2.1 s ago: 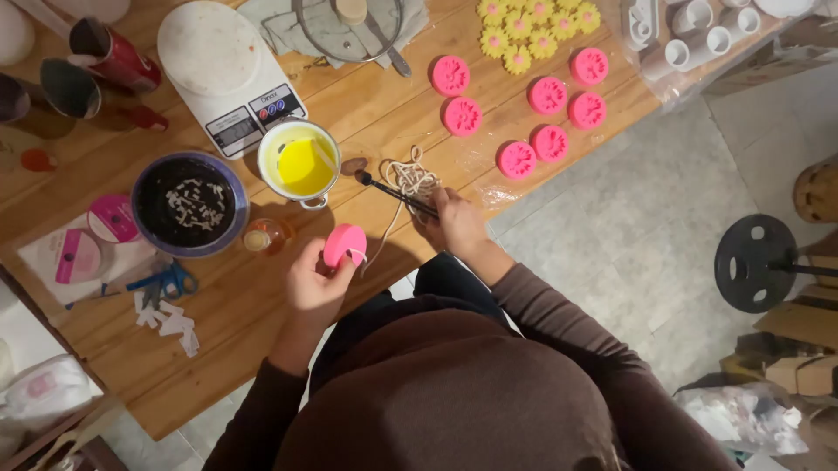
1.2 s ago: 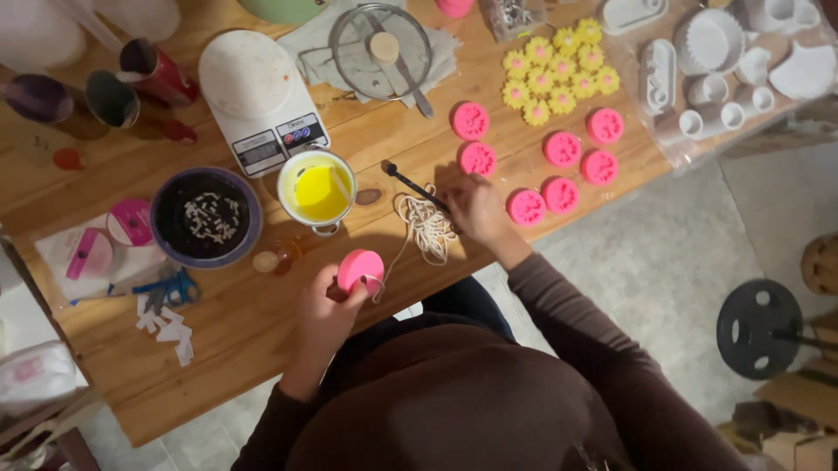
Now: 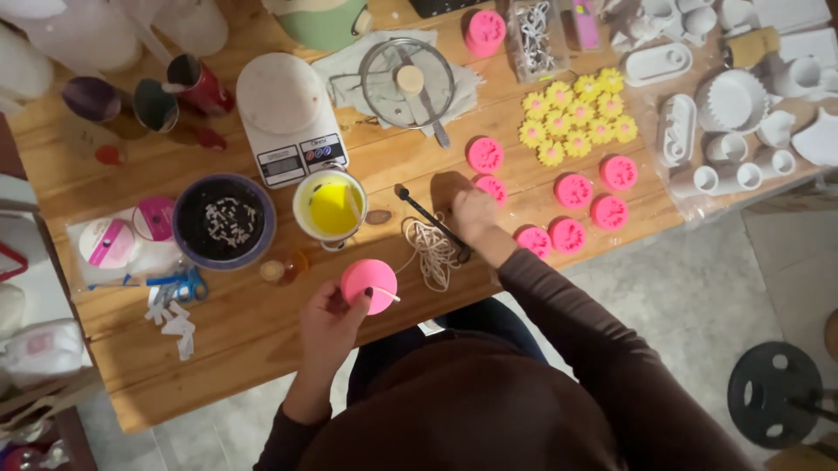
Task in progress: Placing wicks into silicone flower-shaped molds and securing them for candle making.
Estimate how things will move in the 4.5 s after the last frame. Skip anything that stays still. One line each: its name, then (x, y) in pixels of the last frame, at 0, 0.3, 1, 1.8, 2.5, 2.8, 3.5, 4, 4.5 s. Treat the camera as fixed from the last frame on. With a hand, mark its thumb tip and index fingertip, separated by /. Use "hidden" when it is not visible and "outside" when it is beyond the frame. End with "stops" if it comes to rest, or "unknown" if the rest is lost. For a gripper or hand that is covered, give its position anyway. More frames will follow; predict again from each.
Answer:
pink silicone flower mold: (369, 285) (364, 281) (350, 281) (365, 269) (369, 280) (365, 280) (369, 285) (358, 294) (371, 287)
thin metal needle: hidden hidden hidden hidden (385, 277) (378, 276) (398, 288) (400, 312) hidden
left hand: (367, 296)/(360, 284) (362, 291)/(358, 281) (347, 292)/(347, 278) (359, 280)/(362, 263) (362, 289)/(366, 277) (359, 294)/(359, 276) (365, 297)/(364, 283) (351, 297)/(348, 281) (362, 301)/(357, 282)
right hand: (447, 213)/(463, 203) (454, 204)/(457, 192) (444, 201)/(457, 195) (452, 246)/(450, 239) (405, 273)/(408, 265) (397, 273)/(401, 262) (416, 284)/(424, 276) (413, 299)/(410, 290) (384, 304)/(386, 287)

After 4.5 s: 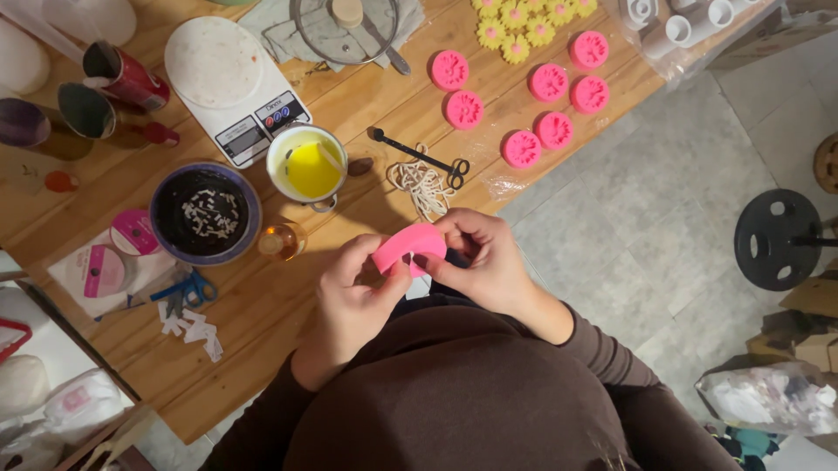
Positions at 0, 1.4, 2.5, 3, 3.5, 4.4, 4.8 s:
pink silicone flower mold: (410, 247) (442, 316) (442, 321) (439, 312) (423, 285) (335, 262) (339, 263)
black wick trimmer: (418, 154) (418, 154) (418, 154) (418, 154) (418, 154) (430, 151) (413, 269)
left hand: (404, 264)/(394, 246) (416, 332)/(416, 325) (420, 347)/(427, 334) (418, 333)/(420, 328) (399, 310)/(401, 299) (341, 233)/(344, 242) (333, 229)/(340, 235)
right hand: (429, 261)/(427, 244) (487, 319)/(476, 294) (455, 315)/(454, 305) (461, 303)/(443, 293) (502, 168)/(499, 165) (461, 181)/(470, 175) (461, 275)/(452, 294)

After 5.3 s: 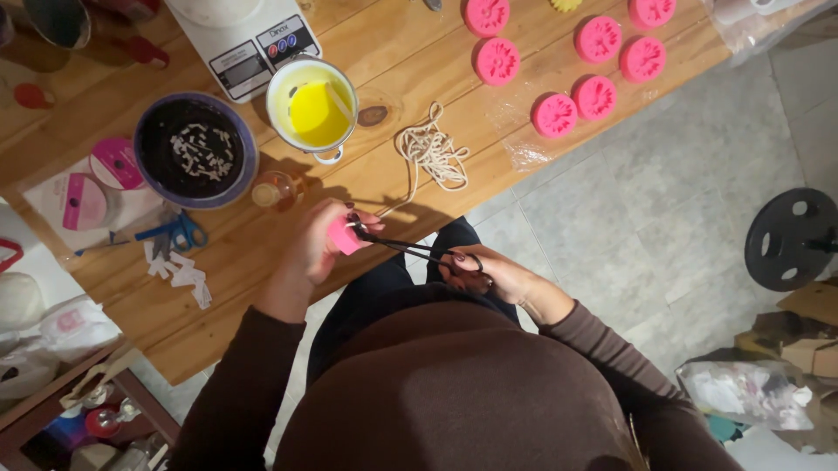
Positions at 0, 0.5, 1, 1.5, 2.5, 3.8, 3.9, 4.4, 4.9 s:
pink silicone flower mold: (344, 235) (347, 234) (349, 234) (345, 234) (401, 210) (523, 36) (524, 38) (534, 22) (527, 27)
black wick trimmer: (414, 249) (413, 247) (413, 247) (410, 246) (363, 181) stops
left hand: (341, 204)/(353, 214) (342, 205)/(353, 212) (344, 205)/(354, 213) (341, 204)/(351, 213) (382, 182)/(389, 193) (458, 171)/(456, 166) (474, 139)/(470, 130) (538, 26)/(535, 15) (525, 23)/(525, 20)
right hand: (458, 257)/(450, 278) (458, 258)/(451, 278) (458, 259)/(450, 277) (451, 268)/(449, 275) (434, 220)/(423, 213) (547, 41)/(536, 61) (543, 45)/(542, 66) (564, 79)/(565, 80) (568, 114)/(565, 107)

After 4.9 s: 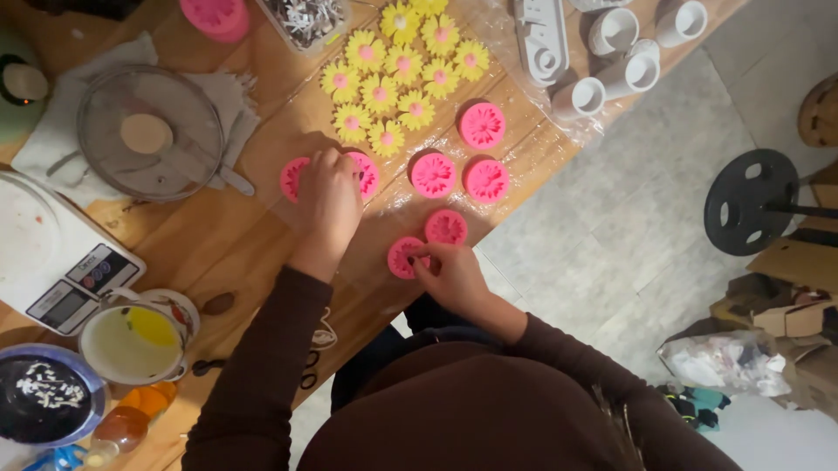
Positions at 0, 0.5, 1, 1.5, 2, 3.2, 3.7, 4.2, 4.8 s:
pink silicone flower mold: (356, 175) (364, 184) (373, 219) stops
pink silicone flower mold: (407, 258) (405, 259) (405, 263) (426, 257) (339, 354) outside outside outside outside
black wick trimmer: (217, 364) (217, 364) (217, 364) (217, 364) (217, 364) (286, 304) (302, 326) stops
left hand: (351, 175)/(348, 175) (377, 198)/(355, 150) (305, 305)/(309, 296) (266, 437)/(269, 448) (235, 470)/(234, 451) outside outside outside outside
right hand: (416, 264)/(415, 253) (426, 267)/(425, 258) (419, 303)/(418, 296) (415, 289)/(430, 270) (368, 369)/(359, 363) (317, 314)/(319, 302) (197, 469)/(201, 440) outside outside

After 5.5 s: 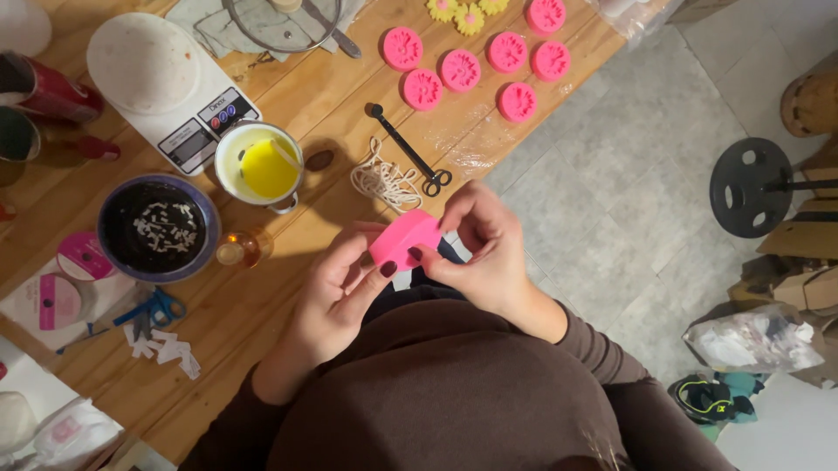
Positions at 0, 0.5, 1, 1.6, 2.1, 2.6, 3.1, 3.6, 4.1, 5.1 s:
pink silicone flower mold: (405, 241) (405, 249) (399, 258) (408, 254) (414, 254) (410, 266) (434, 336) (422, 329) (402, 264) (425, 343)
left hand: (392, 266)/(404, 244) (396, 264)/(395, 252) (396, 264)/(385, 255) (400, 267)/(389, 257) (402, 276)/(391, 256) (401, 284)/(388, 261) (404, 344)/(403, 333) (399, 338)/(398, 323) (396, 294)/(388, 261) (401, 348)/(396, 356)
right hand: (424, 250)/(439, 234) (421, 258)/(431, 239) (418, 279)/(434, 259) (423, 263)/(432, 244) (418, 257)/(446, 244) (429, 284)/(441, 264) (479, 320)/(471, 309) (454, 331)/(435, 304) (425, 282)/(434, 266) (460, 319)/(444, 313)

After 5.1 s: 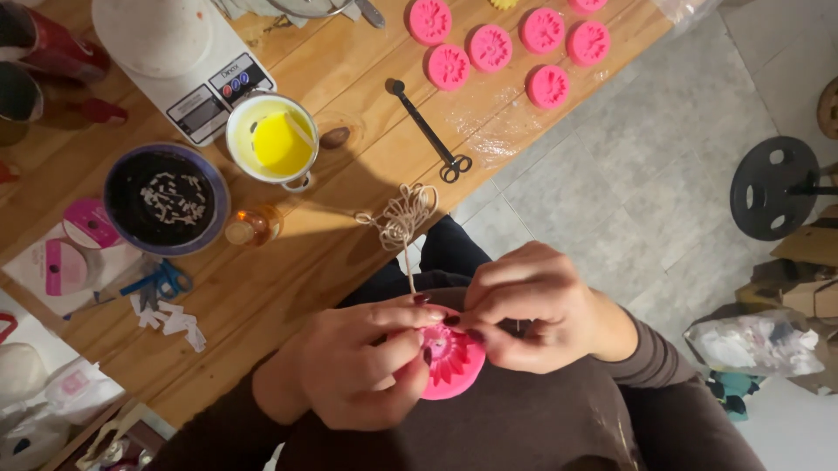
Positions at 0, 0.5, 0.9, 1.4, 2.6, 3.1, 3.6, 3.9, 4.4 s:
pink silicone flower mold: (445, 356) (451, 358) (447, 347) (441, 336) (337, 250) (312, 262) (318, 238) (323, 233) (332, 241)
black wick trimmer: (427, 130) (427, 130) (427, 130) (427, 130) (416, 121) (427, 136) (448, 211) (425, 274) (416, 267)
thin metal needle: (519, 324) (511, 337) (500, 350) hidden hidden hidden hidden hidden hidden
left hand: (419, 357)/(414, 367) (433, 378)/(436, 369) (426, 362)/(438, 356) (437, 348)/(436, 327) (357, 267)/(328, 253) (333, 234)/(329, 247) (314, 232)/(327, 219) (315, 223)/(345, 218) (324, 233)/(359, 225)
right hand: (485, 335)/(469, 327) (468, 347)/(454, 337) (467, 349)/(456, 329) (453, 329)/(459, 323) (433, 162)/(430, 139) (459, 179)/(454, 158) (513, 235)/(478, 237) (490, 285)/(465, 292) (473, 284)/(455, 289)

